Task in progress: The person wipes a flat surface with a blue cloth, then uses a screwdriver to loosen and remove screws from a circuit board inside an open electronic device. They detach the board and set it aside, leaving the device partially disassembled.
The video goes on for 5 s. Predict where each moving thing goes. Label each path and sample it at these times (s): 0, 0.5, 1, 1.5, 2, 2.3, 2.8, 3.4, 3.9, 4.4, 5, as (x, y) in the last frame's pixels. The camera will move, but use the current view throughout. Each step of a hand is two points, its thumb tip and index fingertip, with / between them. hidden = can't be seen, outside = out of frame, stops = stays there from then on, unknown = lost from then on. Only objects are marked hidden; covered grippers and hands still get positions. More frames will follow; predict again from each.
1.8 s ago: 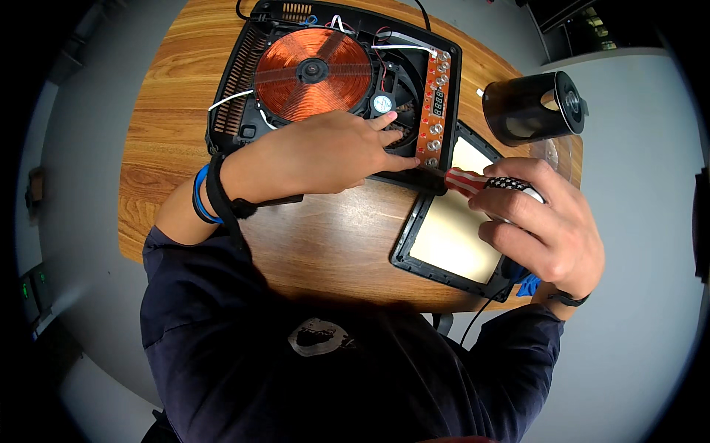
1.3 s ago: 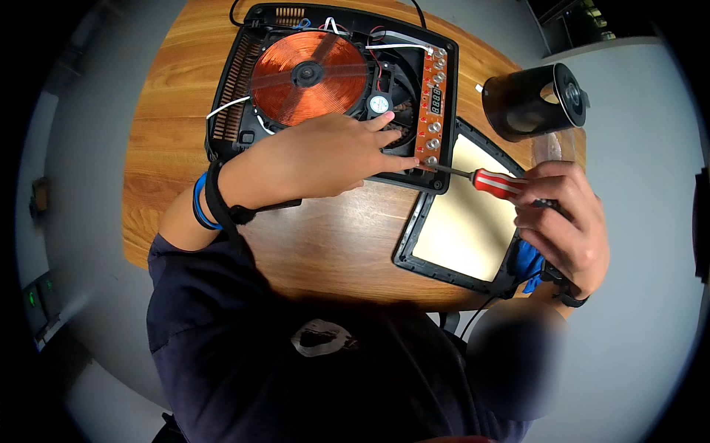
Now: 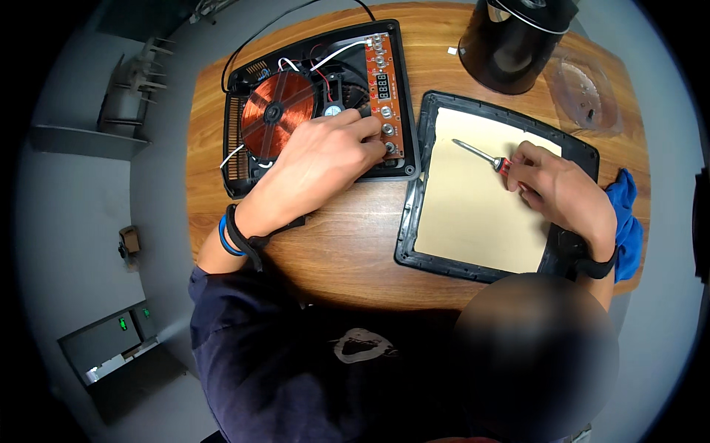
screwdriver with stars-and-stripes handle: (503, 166) (509, 157) (510, 151) (509, 152) (512, 154) (512, 154) (512, 154) (512, 154) (512, 154) (517, 154) (478, 110)
open induction cooker base with copper coil: (316, 110) (316, 110) (316, 110) (316, 110) (316, 110) (316, 110) (316, 110) (316, 110) (316, 110) (316, 119) (304, 141)
small screw: hidden hidden hidden hidden hidden (431, 174) (413, 172) (593, 114) hidden hidden hidden
left hand: (375, 160)/(373, 152) (378, 158)/(372, 147) (374, 157)/(371, 146) (376, 152)/(369, 142) (381, 176)/(385, 163) (403, 192)/(399, 183) (404, 187)/(395, 171) (357, 188)/(385, 160) (342, 190)/(365, 161) (335, 190)/(346, 179) (306, 192)/(331, 153)
right hand: (529, 194)/(522, 186) (539, 187)/(527, 177) (539, 179)/(530, 173) (536, 179)/(529, 171) (530, 193)/(526, 170) (460, 196)/(457, 189) (437, 184)/(426, 172) (593, 114)/(598, 110) (572, 135)/(577, 132) (534, 177)/(541, 152) (515, 127)/(525, 105)

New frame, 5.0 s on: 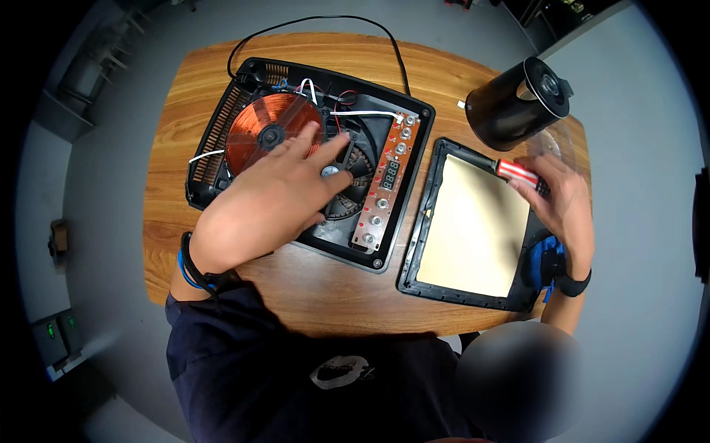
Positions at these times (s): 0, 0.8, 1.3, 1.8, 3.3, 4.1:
screwdriver with stars-and-stripes handle: (508, 169) (467, 112) (463, 109) (462, 112) (455, 93) (448, 96)
left hand: (310, 215)/(349, 178) (306, 198)/(379, 187) (306, 186)/(383, 185) (306, 185)/(383, 185) (315, 196)/(383, 187) (316, 196)/(384, 187)
right hand: (513, 181)/(521, 165) (488, 123)/(489, 106) (486, 122)/(487, 104) (484, 122)/(486, 106) (477, 71)/(491, 69) (471, 79)/(481, 77)

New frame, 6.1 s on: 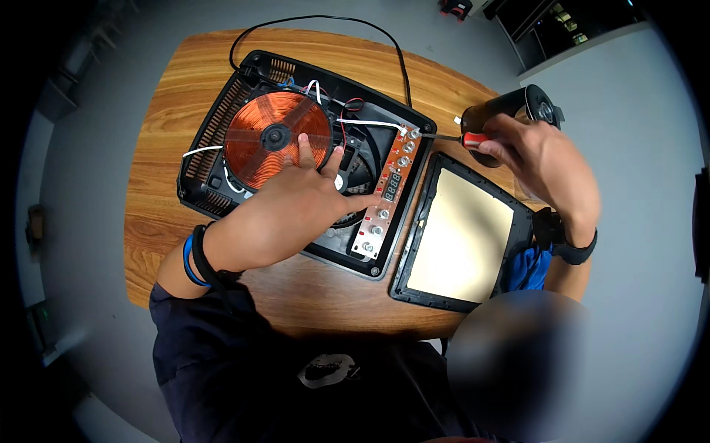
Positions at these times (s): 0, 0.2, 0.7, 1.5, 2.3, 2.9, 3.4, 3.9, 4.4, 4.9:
screwdriver with stars-and-stripes handle: (473, 141) (476, 144) (487, 195) (472, 202) stops
right hand: (492, 153)/(495, 138) (492, 154)/(496, 136) (490, 207)/(495, 188) (432, 138)/(434, 132) (429, 135)/(434, 129) (430, 138)/(432, 131) (430, 138)/(435, 133) (432, 137)/(434, 131) (429, 135)/(436, 132) (431, 138)/(430, 130)

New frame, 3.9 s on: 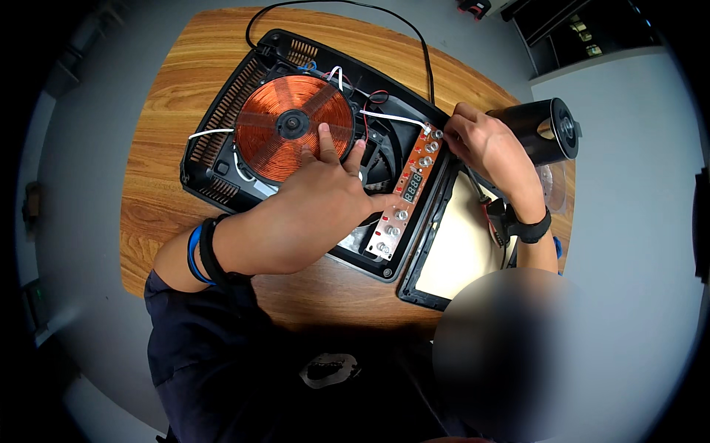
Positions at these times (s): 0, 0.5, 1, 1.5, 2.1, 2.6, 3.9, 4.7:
small screw: hidden hidden (441, 133) (459, 134) (521, 200) (548, 191) hidden hidden
left hand: (328, 183)/(402, 192) (327, 181)/(404, 192) (328, 183)/(403, 189) (322, 182)/(403, 190) (308, 202)/(382, 190) (314, 200)/(388, 181) (287, 197)/(341, 128) (278, 187)/(332, 130)
right hand: (451, 137)/(454, 131) (449, 136)/(455, 133) (450, 138)/(450, 131) (461, 141)/(472, 134) (522, 203)/(526, 204) (548, 193)/(551, 189) (477, 217)/(474, 194) (483, 220)/(479, 185)

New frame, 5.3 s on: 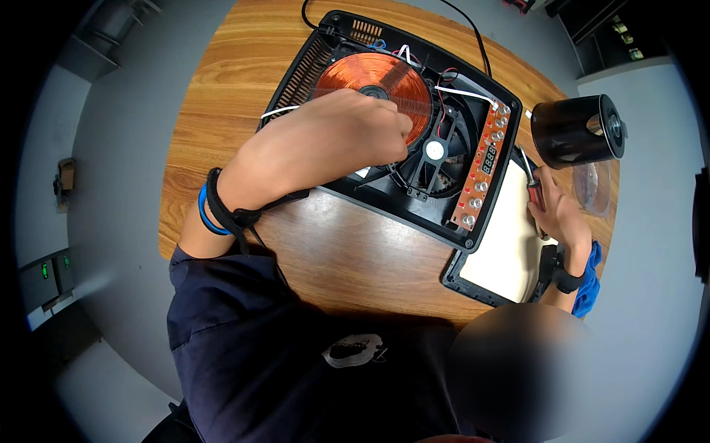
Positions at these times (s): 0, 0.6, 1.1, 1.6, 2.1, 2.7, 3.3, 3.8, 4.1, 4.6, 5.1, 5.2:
small screw: hidden hidden hidden hidden hidden hidden (460, 200) (467, 200) (510, 197) (587, 194) (586, 184) (586, 184)
left hand: (367, 149)/(385, 146) (370, 159)/(383, 156) (376, 161)/(383, 153) (364, 159)/(379, 153) (368, 156)/(386, 153) (374, 164)/(387, 156) (424, 209)/(438, 198) (459, 207)/(457, 199) (456, 225)/(471, 204) (391, 222)/(445, 224) (417, 223)/(465, 227) (421, 224)/(466, 228)
right hand: (532, 204)/(537, 175) (531, 202)/(536, 175) (532, 202)/(536, 176) (531, 203)/(535, 175) (531, 203)/(535, 175) (530, 203)/(536, 177) (495, 223)/(493, 211) (475, 219)/(479, 210) (514, 212)/(521, 203) (589, 197)/(592, 192) (589, 187)/(591, 181) (590, 186)/(592, 180)

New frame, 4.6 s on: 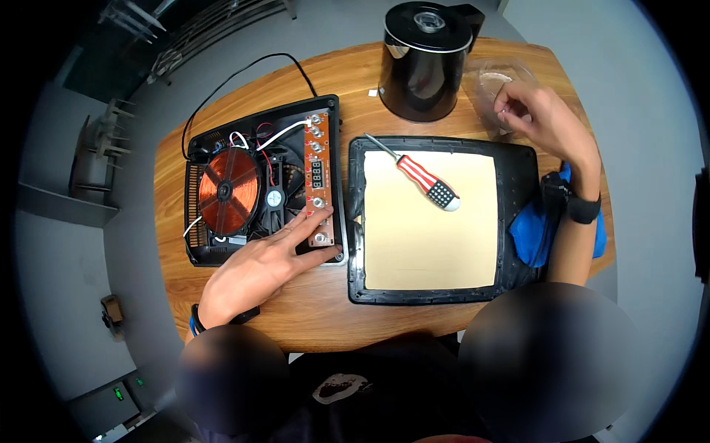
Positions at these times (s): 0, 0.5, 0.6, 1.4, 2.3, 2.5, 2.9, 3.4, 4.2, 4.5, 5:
screwdriver with stars-and-stripes handle: (413, 172) (413, 172) (413, 172) (402, 178) (234, 145) (202, 150) (186, 157) (184, 157) (178, 168) stops
small screw: (499, 114) (511, 103) (510, 102) hidden hidden hidden hidden hidden hidden hidden hidden
left hand: (284, 266)/(330, 247) (295, 260)/(348, 241) (297, 260)/(348, 241) (312, 259)/(351, 231) (273, 264)/(255, 221) (259, 254)/(261, 219) (264, 261)/(273, 229) (257, 253)/(267, 222) stops
right hand: (504, 115)/(503, 107) (516, 103)/(515, 95) (516, 101)/(515, 94) (433, 204)/(432, 170) (271, 126)/(257, 107) (228, 125)/(209, 121) (206, 133)/(190, 135) (204, 133)/(186, 136) (195, 139)/(181, 146) stops

